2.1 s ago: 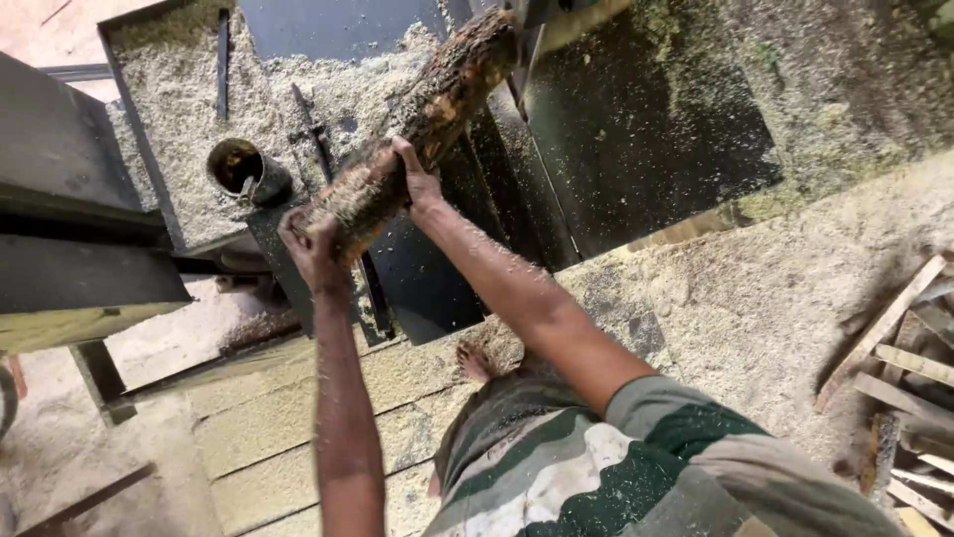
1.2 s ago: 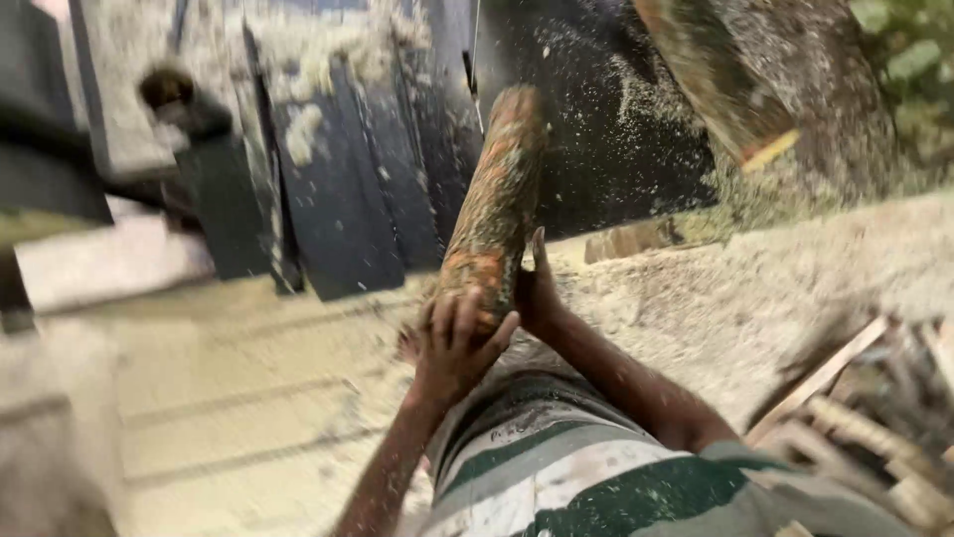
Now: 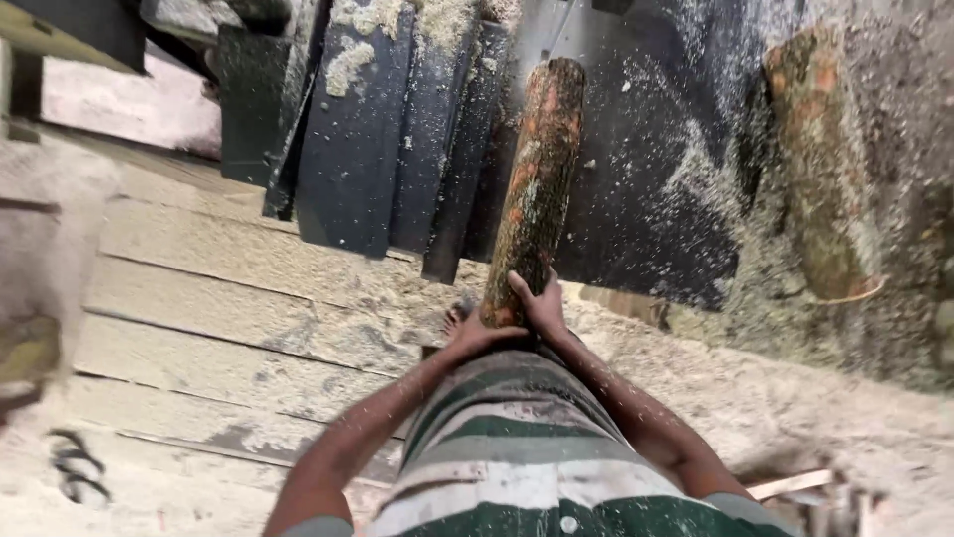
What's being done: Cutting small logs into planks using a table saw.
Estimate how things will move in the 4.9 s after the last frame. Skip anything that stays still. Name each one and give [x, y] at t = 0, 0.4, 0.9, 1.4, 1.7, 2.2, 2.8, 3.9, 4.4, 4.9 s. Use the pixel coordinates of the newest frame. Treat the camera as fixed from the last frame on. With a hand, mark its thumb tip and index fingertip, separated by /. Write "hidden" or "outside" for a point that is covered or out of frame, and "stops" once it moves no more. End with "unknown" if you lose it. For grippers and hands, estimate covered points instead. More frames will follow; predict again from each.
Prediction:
dark-barked log with orange patches: [535, 194] [557, 119] [557, 67] [564, 79] [564, 53] [559, 46] hidden [592, 152] [514, 257] [530, 191]
left hand: [523, 335]/[505, 310] [551, 267]/[526, 246] [564, 178]/[527, 175] [570, 183]/[511, 181] [578, 146]/[526, 150] [554, 132]/[518, 126] [430, 391]/[428, 392] [523, 310]/[488, 280] [512, 400]/[486, 331] [531, 336]/[484, 268]
right hand: [513, 277]/[543, 265] [539, 207]/[564, 195] [548, 126]/[592, 121] [583, 166]/[587, 158] [582, 137]/[591, 127] [593, 70]/[594, 71] outside [554, 203]/[627, 178] [521, 330]/[534, 312] [532, 263]/[560, 246]

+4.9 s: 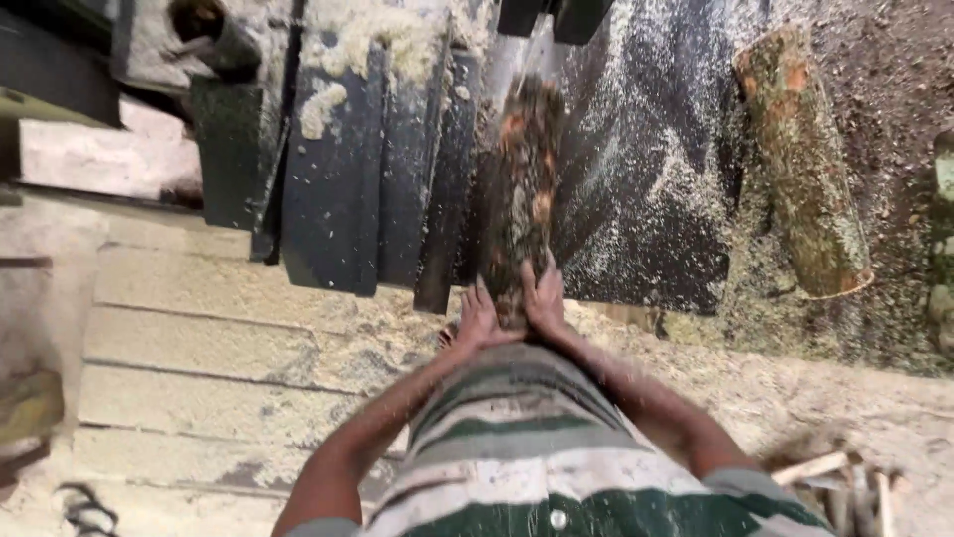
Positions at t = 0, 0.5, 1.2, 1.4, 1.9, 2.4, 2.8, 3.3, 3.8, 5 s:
dark-barked log with orange patches: [522, 201] [538, 138] [541, 122] [540, 112] [545, 51] [555, 51] [564, 51] [508, 239] [456, 240] [464, 148]
left hand: [528, 341]/[479, 278] [534, 252]/[489, 192] [503, 217]/[501, 182] [503, 188]/[501, 153] [499, 262]/[492, 254] [457, 353]/[450, 352] [456, 376]/[449, 357] [467, 398]/[441, 357] [417, 363]/[429, 330] [437, 245]/[427, 219]
right hand: [527, 269]/[552, 252] [538, 187]/[558, 168] [551, 170]/[573, 156] [551, 138]/[573, 128] [570, 24]/[590, 24] [562, 191]/[575, 178] [583, 144]/[591, 134] [481, 277]/[551, 243] [415, 284]/[484, 248] [475, 220]/[480, 210]

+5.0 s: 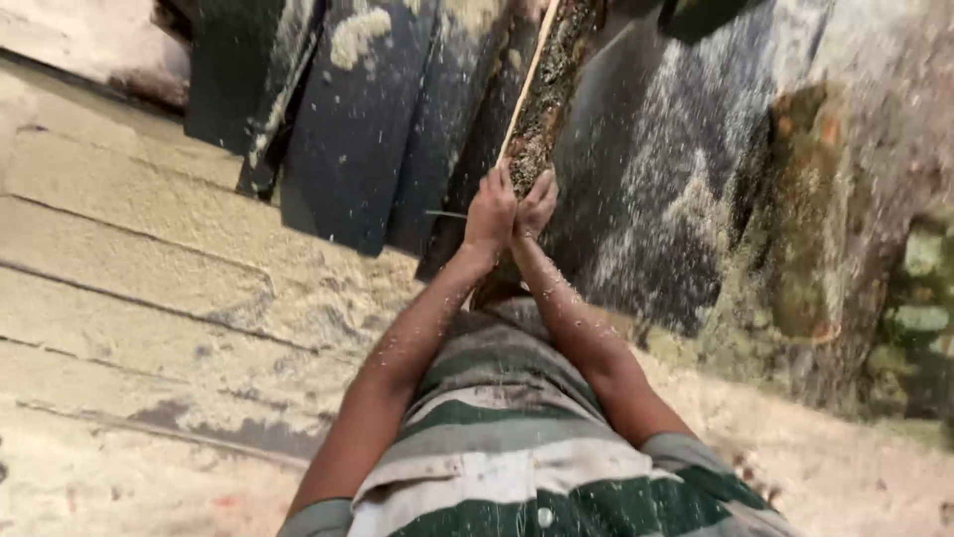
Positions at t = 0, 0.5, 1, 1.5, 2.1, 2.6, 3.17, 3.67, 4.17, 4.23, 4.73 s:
dark-barked log with orange patches: [546, 92] [556, 50] hidden hidden hidden [658, 129] [504, 252] [530, 153] [547, 115] [546, 112] [588, 17]
left hand: [501, 188]/[499, 158] [521, 119]/[508, 85] [381, 390]/[371, 387] [390, 346]/[378, 341] [392, 344]/[378, 345] [400, 352]/[386, 344] [462, 342]/[464, 341] [484, 277]/[479, 299] [513, 197]/[516, 208] [514, 179]/[513, 182] [492, 217]/[487, 222]
right hand: [546, 172]/[546, 163] [578, 218]/[591, 197] [561, 261]/[592, 241] [561, 272]/[588, 247] [813, 250]/[817, 244] [630, 204]/[670, 191] [468, 325]/[516, 291] [490, 213]/[539, 192] [565, 217]/[573, 194] [598, 236]/[607, 220] [843, 226]/[855, 236]

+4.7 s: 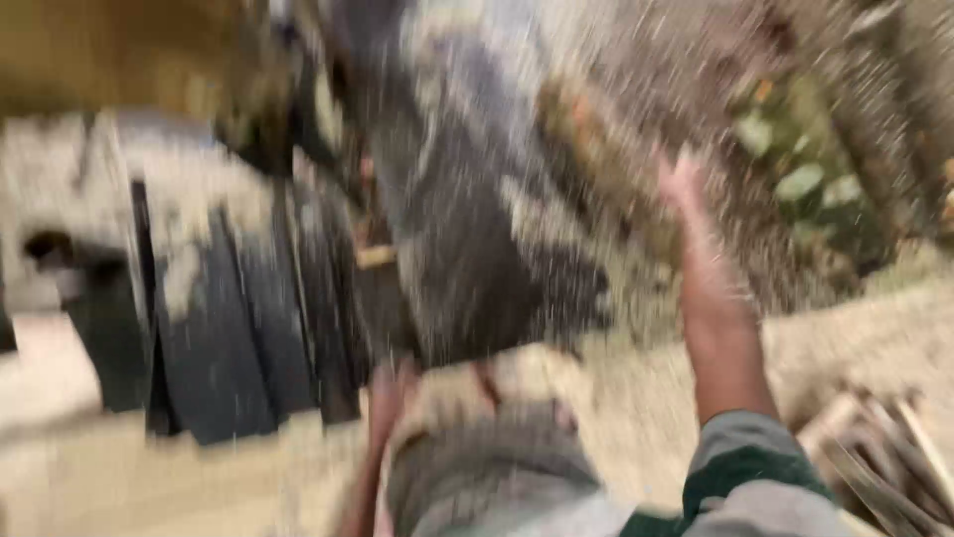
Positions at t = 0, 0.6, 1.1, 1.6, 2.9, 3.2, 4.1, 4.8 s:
olive-brown log with orange spot: [608, 167] [518, 275] [502, 268] [472, 309] [409, 294] [406, 262] [392, 230] [384, 228]
left hand: [403, 353]/[407, 358] [415, 455]/[407, 442] [473, 434]/[470, 427] [516, 402]/[510, 398] [454, 383]/[456, 380] [419, 338]/[460, 339] [452, 288]/[431, 315] [447, 358]/[432, 358]
right hand: [649, 164]/[675, 160] [521, 303]/[566, 257] [525, 323]/[557, 272] [489, 380]/[532, 326] [437, 357]/[470, 326] [427, 306]/[456, 283] [449, 262]/[461, 260] [421, 205]/[438, 203]

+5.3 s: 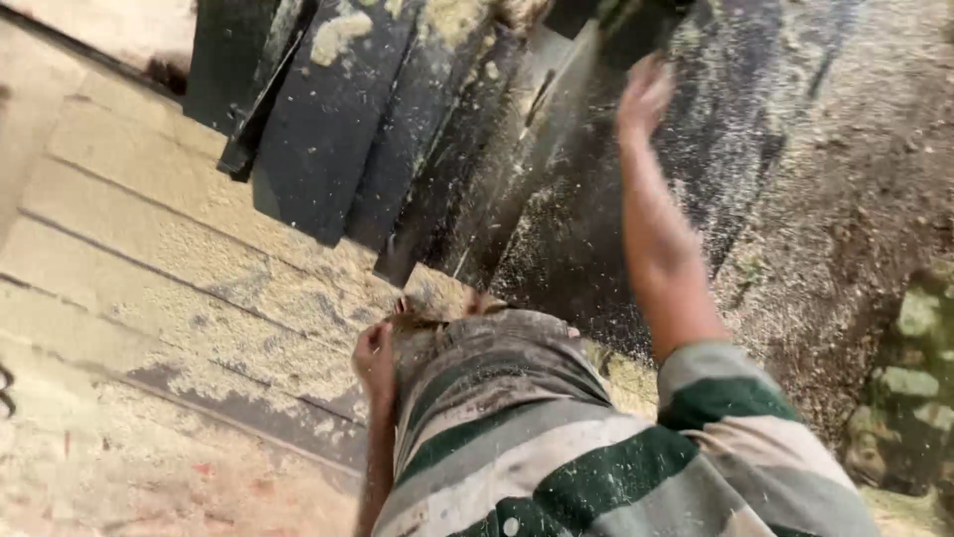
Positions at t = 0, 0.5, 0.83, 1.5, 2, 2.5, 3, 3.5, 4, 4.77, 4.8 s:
olive-brown log with orange spot: [605, 63] [645, 22] [645, 22] [528, 268] [512, 266] [536, 206] [554, 166] [548, 171] [573, 91] [619, 8] [619, 8]
left hand: [390, 337]/[389, 335] [414, 308]/[413, 303] [457, 317]/[456, 304] [478, 347]/[476, 330] [476, 374]/[449, 300] [496, 325]/[468, 259] [541, 234]/[500, 176] [508, 223]/[505, 186] [440, 307]/[436, 297] [399, 344]/[402, 329] [399, 343]/[403, 326]
right hand: [636, 88]/[660, 78] [483, 270]/[472, 254] [624, 229]/[632, 220] [503, 334]/[557, 318] [481, 332]/[513, 316] [500, 284]/[536, 280] [541, 192]/[574, 194] [560, 194]/[577, 185] [610, 69]/[622, 77] [577, 202]/[589, 192] [582, 196]/[593, 186]

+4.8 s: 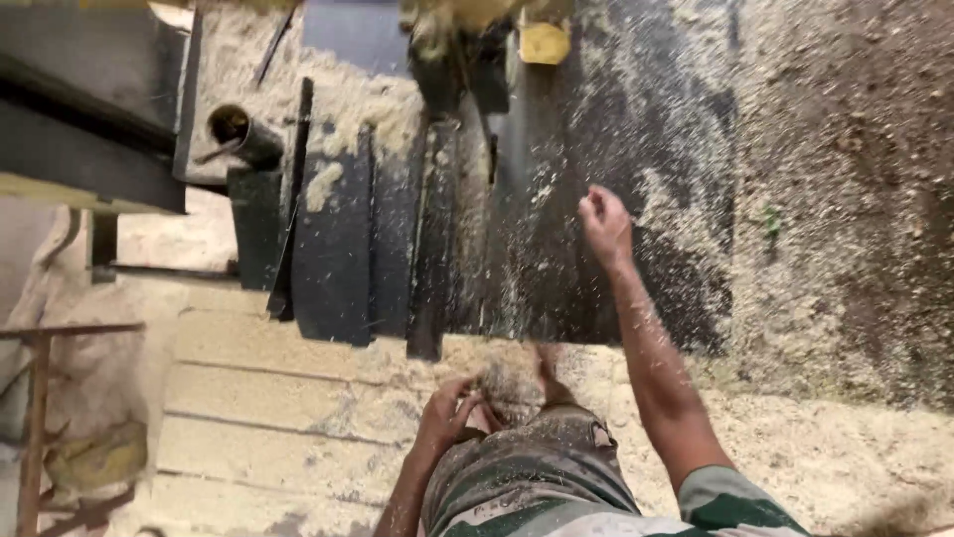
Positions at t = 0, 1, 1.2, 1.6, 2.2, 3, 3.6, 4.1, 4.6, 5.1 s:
olive-brown log with orange spot: [544, 36] [510, 242] [510, 212] [513, 186] [526, 145] [520, 108] [520, 108] [520, 108] hidden hidden
green mossy log with pale lichen spots: outside outside outside outside outside outside outside outside outside [544, 258]
left hand: [476, 396]/[476, 379] [490, 378]/[482, 337] [476, 344]/[470, 303] [469, 289]/[471, 250] [481, 261]/[472, 226] [437, 536]/[414, 520] [420, 451]/[416, 441] [493, 487]/[484, 482] [560, 457]/[540, 449] [574, 356]/[516, 334]
right hand: [587, 199]/[596, 186] [467, 277]/[533, 236] [466, 240]/[529, 203] [466, 193]/[531, 172] [523, 233]/[522, 223] [543, 246]/[556, 222] [552, 332]/[551, 297] [891, 291]/[891, 258] [927, 205]/outside [622, 253]/[613, 228]

